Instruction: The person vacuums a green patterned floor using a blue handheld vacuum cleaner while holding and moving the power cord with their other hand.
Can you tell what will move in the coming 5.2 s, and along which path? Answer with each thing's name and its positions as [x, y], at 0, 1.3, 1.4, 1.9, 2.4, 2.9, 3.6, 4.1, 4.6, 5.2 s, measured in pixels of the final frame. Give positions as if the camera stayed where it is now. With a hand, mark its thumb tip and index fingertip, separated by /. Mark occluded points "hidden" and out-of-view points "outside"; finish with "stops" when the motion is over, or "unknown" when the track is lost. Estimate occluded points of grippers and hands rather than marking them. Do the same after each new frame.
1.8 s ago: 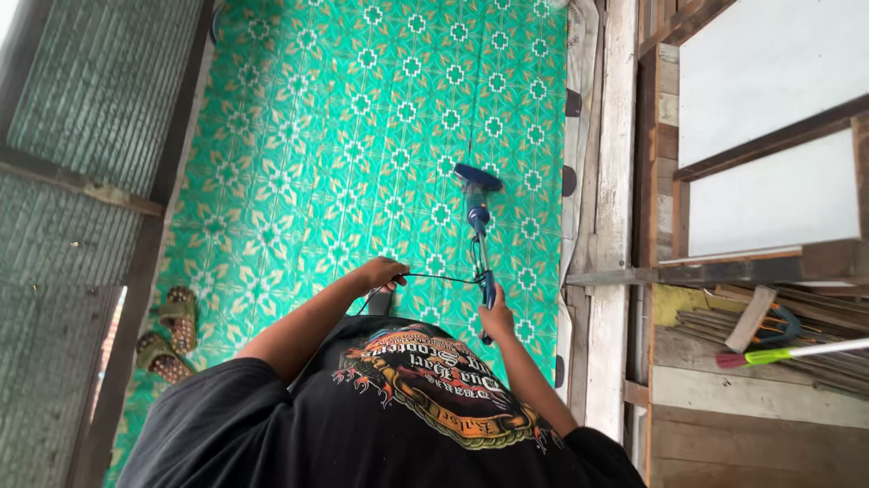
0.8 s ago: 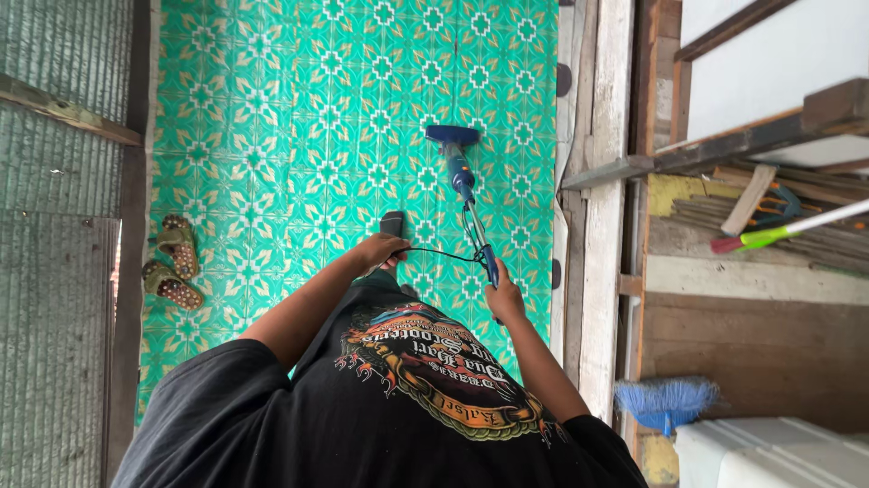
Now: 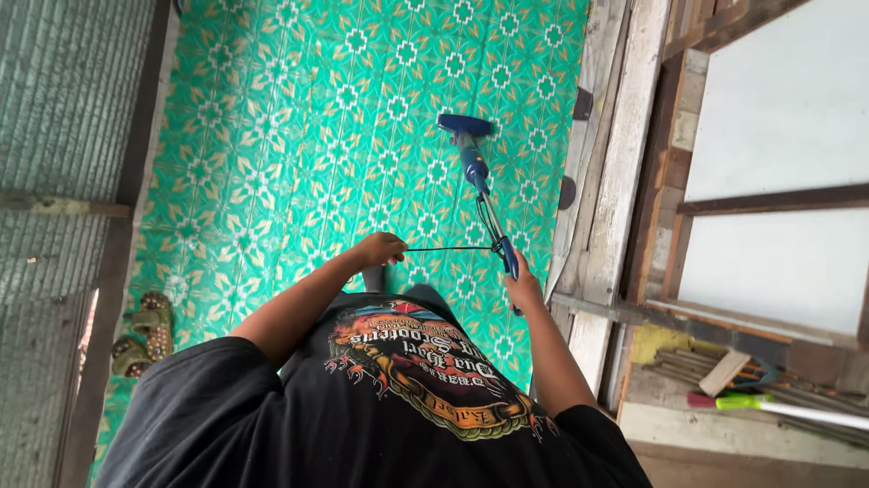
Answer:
blue stick vacuum cleaner: [477, 172] outside outside [497, 24] [460, 107] [453, 160] [462, 133] [476, 76] outside outside
black power cord: [443, 248] [458, 70] [459, 69] [447, 97] [438, 172] [448, 235] [458, 199] [471, 142] [477, 63] [459, 18]
left hand: [406, 246]/[406, 253] [422, 75]/[424, 91] [424, 71]/[426, 87] [412, 87]/[413, 102] [416, 164]/[416, 175] [437, 208]/[424, 223] [447, 185]/[438, 200] [448, 140]/[446, 150] [456, 71]/[453, 85] [433, 31]/[434, 44]
right hand: [509, 279]/[519, 249] [501, 81]/[520, 55] [499, 87]/[521, 63] [486, 118]/[495, 121] [461, 206]/[471, 210] [474, 266]/[476, 276] [481, 235]/[482, 241] [512, 162]/[513, 169] [516, 82]/[517, 94] [496, 24]/[493, 35]

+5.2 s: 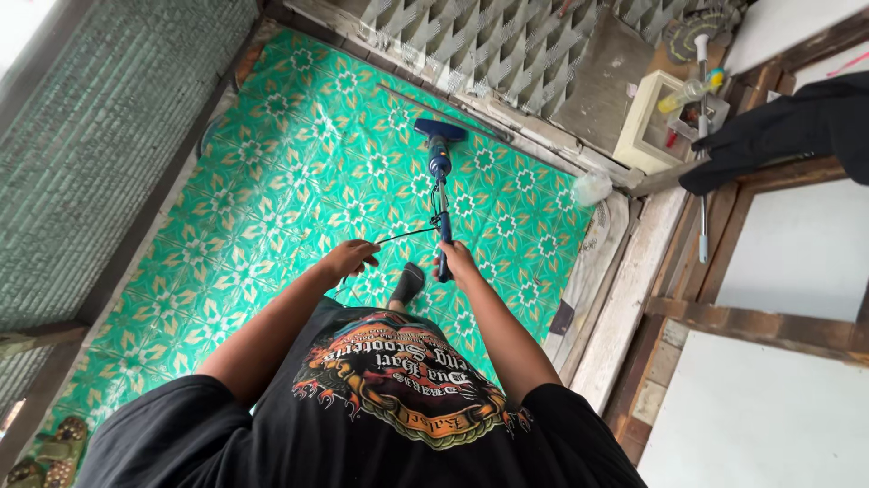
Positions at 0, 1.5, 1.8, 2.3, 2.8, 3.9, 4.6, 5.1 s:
blue stick vacuum cleaner: [440, 168] [391, 288] [366, 313] [390, 279] [400, 228] [366, 284] [356, 265] [392, 198]
black power cord: [403, 236] [389, 355] [368, 368] [386, 332] [398, 280] [367, 336] [360, 314] [385, 262]
left hand: [375, 248]/[379, 253] [391, 370]/[386, 375] [393, 411]/[380, 424] [411, 371]/[396, 383] [423, 310]/[413, 321] [398, 380]/[385, 397] [388, 356]/[379, 368] [368, 267]/[374, 283]
right hand: [440, 240]/[439, 245] [399, 404]/[397, 409] [381, 447]/[381, 439] [393, 393]/[390, 393] [404, 331]/[401, 337] [371, 408]/[375, 424] [368, 381]/[374, 396] [407, 290]/[417, 297]

